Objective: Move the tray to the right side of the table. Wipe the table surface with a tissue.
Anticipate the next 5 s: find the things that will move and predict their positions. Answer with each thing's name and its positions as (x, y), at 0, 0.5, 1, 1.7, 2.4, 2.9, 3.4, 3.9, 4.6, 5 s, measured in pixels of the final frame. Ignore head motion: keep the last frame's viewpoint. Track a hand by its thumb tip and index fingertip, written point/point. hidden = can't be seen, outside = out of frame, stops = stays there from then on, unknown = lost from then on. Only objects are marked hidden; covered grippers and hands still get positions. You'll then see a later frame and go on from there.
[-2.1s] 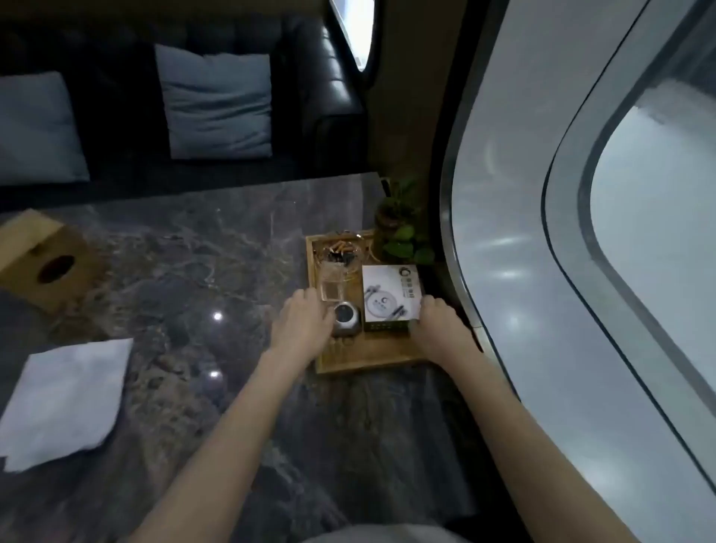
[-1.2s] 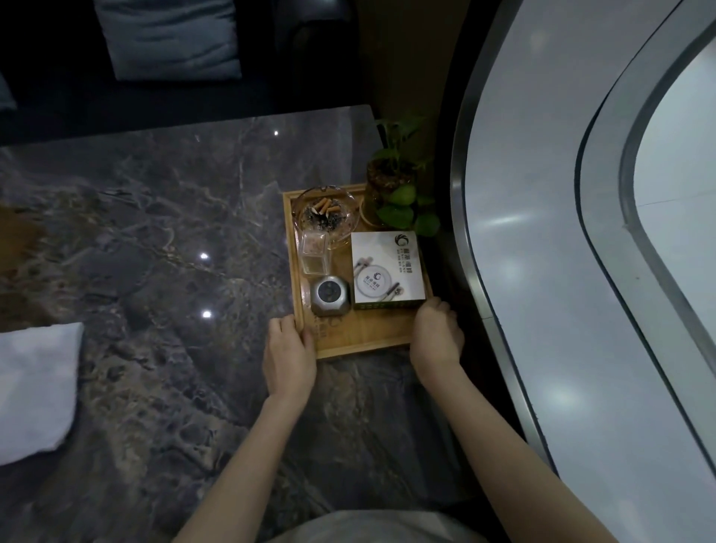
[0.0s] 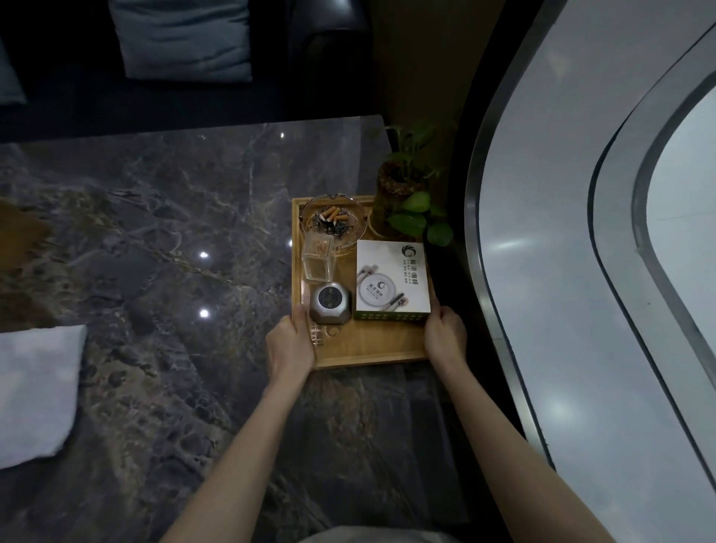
wooden tray with items: (362, 282) (332, 264) (194, 280) (168, 334) (174, 338) (179, 338) (174, 342) stops
white folded tissue cloth: (37, 394) (37, 394) (37, 394) (37, 394) (37, 394) (37, 394) (37, 394) (35, 393) outside (70, 335)
left hand: (295, 299)/(304, 323) (256, 292)/(271, 319) (87, 325)/(118, 343) (69, 377)/(98, 398) (86, 381)/(94, 398) (94, 384)/(99, 405) outside outside outside outside
right hand: (438, 298)/(425, 313) (414, 282)/(406, 297) (282, 297)/(284, 318) (247, 350)/(249, 371) (251, 360)/(260, 364) (251, 361)/(262, 358) (62, 333)/(65, 353) (21, 381)/(47, 321) outside (83, 309)/(103, 320)

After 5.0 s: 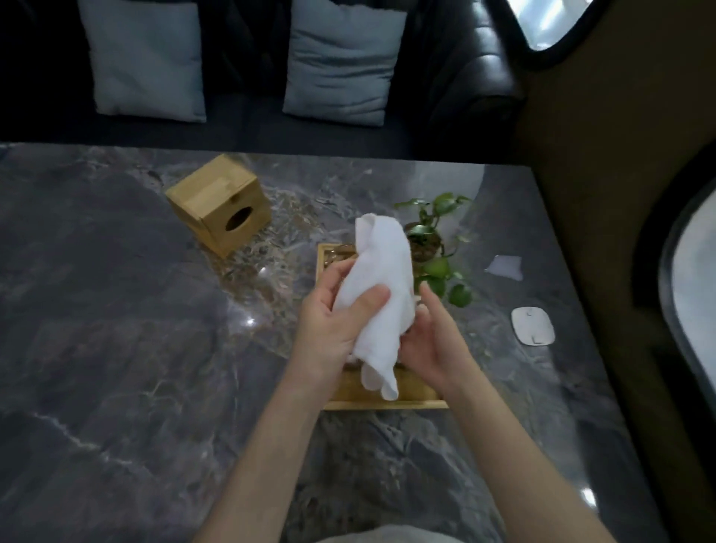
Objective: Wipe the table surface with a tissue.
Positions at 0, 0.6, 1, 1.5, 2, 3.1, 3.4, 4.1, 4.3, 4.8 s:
white folded tissue cloth: (378, 297) (557, 337) (605, 259) (524, 258) (536, 261) (542, 247) (514, 225) (539, 290) (567, 292) (559, 334)
left hand: (390, 285)/(374, 263) (537, 319)/(517, 305) (503, 283)/(486, 271) (493, 291)/(462, 269) (490, 292)/(460, 269) (494, 288)/(456, 273) (495, 285)/(454, 272) (509, 290)/(463, 275) (521, 297)/(496, 293) (540, 338)/(522, 306)
right hand: (412, 278)/(378, 292) (601, 307)/(557, 299) (637, 221)/(600, 235) (517, 243)/(496, 248) (502, 268)/(523, 237) (520, 252)/(518, 230) (488, 229)/(486, 209) (531, 292)/(518, 284) (588, 267)/(560, 279) (676, 286)/(563, 282)

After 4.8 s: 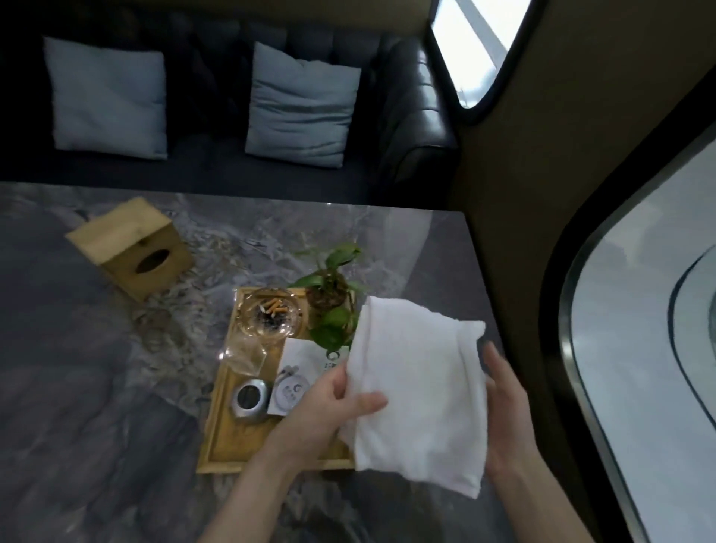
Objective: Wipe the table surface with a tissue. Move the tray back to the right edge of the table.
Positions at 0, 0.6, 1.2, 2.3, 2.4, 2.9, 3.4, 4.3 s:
white folded tissue cloth: (418, 392) (121, 404) (138, 374) (127, 379) stops
left hand: (388, 399)/(386, 361) (34, 411)/(60, 362) (87, 385)/(76, 356) (145, 404)/(155, 405) (175, 411)/(179, 396) (215, 442)/(197, 410) (203, 432)/(197, 427) (200, 392)/(214, 423)
right hand: (490, 349)/(418, 338) (147, 389)/(144, 392) (130, 370)/(168, 337) (212, 383)/(194, 383) (279, 390)/(270, 382) (331, 442)/(345, 425) (340, 440)/(343, 442) (356, 389)/(343, 410)

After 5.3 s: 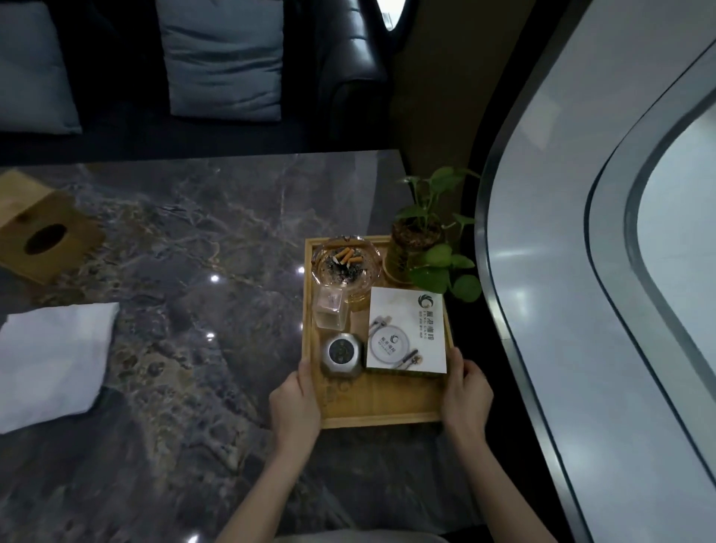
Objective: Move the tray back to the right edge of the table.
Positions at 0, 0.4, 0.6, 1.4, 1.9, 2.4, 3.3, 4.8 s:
wooden tray with items: (377, 331) (384, 348) (384, 348) (384, 349) (388, 346) (388, 336) (383, 287) (383, 272)
left hand: (302, 356)/(320, 389) (317, 371)/(330, 395) (319, 371)/(330, 398) (330, 377)/(320, 399) (359, 435)/(325, 393) (360, 419)/(324, 383) (371, 358)/(336, 322) (370, 337)/(341, 301)
right hand: (459, 348)/(446, 365) (463, 362)/(452, 379) (461, 366)/(451, 377) (469, 393)/(465, 383) (432, 453)/(451, 403) (425, 436)/(453, 396) (423, 364)/(449, 328) (422, 341)/(445, 312)

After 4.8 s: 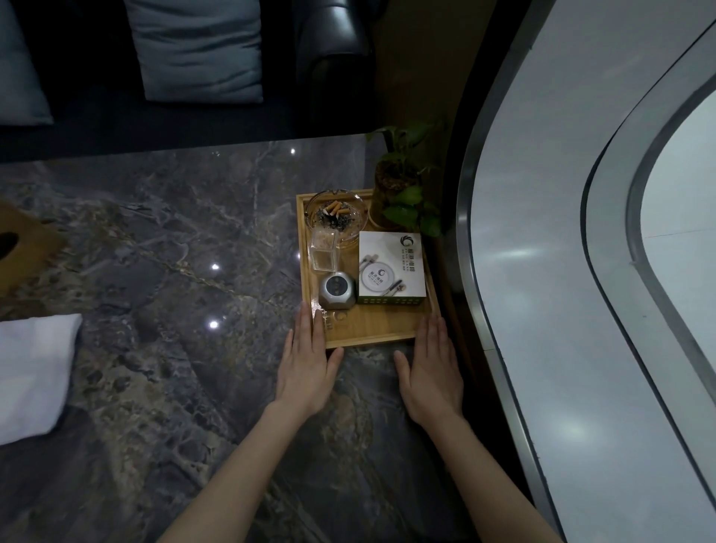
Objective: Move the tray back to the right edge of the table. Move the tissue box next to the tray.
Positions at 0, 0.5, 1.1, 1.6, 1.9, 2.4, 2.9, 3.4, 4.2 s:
wooden tissue box: (23, 244) (23, 244) (23, 244) (23, 244) (23, 244) (11, 237) (10, 226) (88, 227) (361, 435)
left hand: (343, 345)/(314, 305) (350, 344)/(319, 304) (314, 328)/(306, 309) (88, 276)/(101, 296) outside outside outside outside (282, 452)/(281, 408)
right hand: (400, 347)/(427, 313) (400, 336)/(431, 309) (351, 347)/(386, 331) (143, 266)/(163, 275) (4, 200)/(26, 193) outside/(2, 196) outside (31, 216)/(49, 233) (391, 509)/(370, 505)

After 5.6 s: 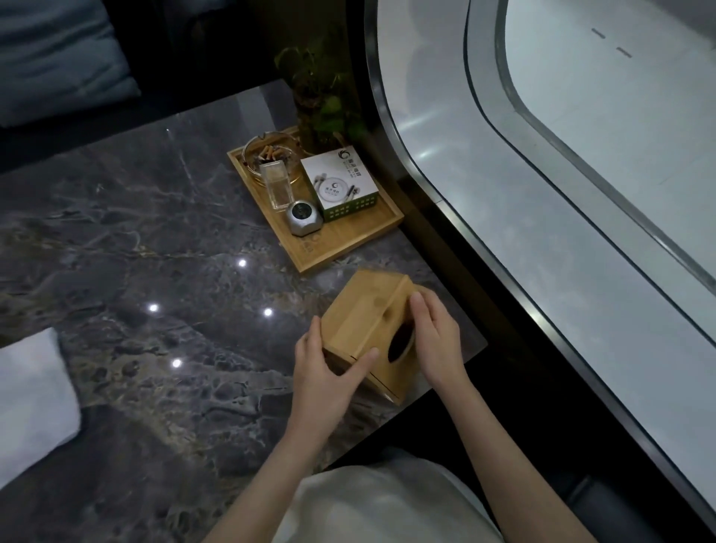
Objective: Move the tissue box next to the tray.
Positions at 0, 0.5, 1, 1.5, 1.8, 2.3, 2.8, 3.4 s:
wooden tissue box: (375, 333) (345, 334) (342, 332) (351, 326) (356, 321) (376, 268) (397, 243) (400, 245)
left hand: (378, 349)/(318, 308) (320, 331)/(310, 338) (309, 335)/(305, 343) (342, 361)/(300, 323) (345, 348)/(308, 316) (358, 281)/(336, 242) (377, 247)/(366, 211) (382, 242)/(371, 213)
right hand: (413, 293)/(398, 292) (341, 296)/(355, 276) (346, 301)/(356, 272) (361, 356)/(376, 316) (363, 351)/(379, 311) (368, 297)/(397, 266) (378, 270)/(410, 244) (389, 254)/(402, 235)

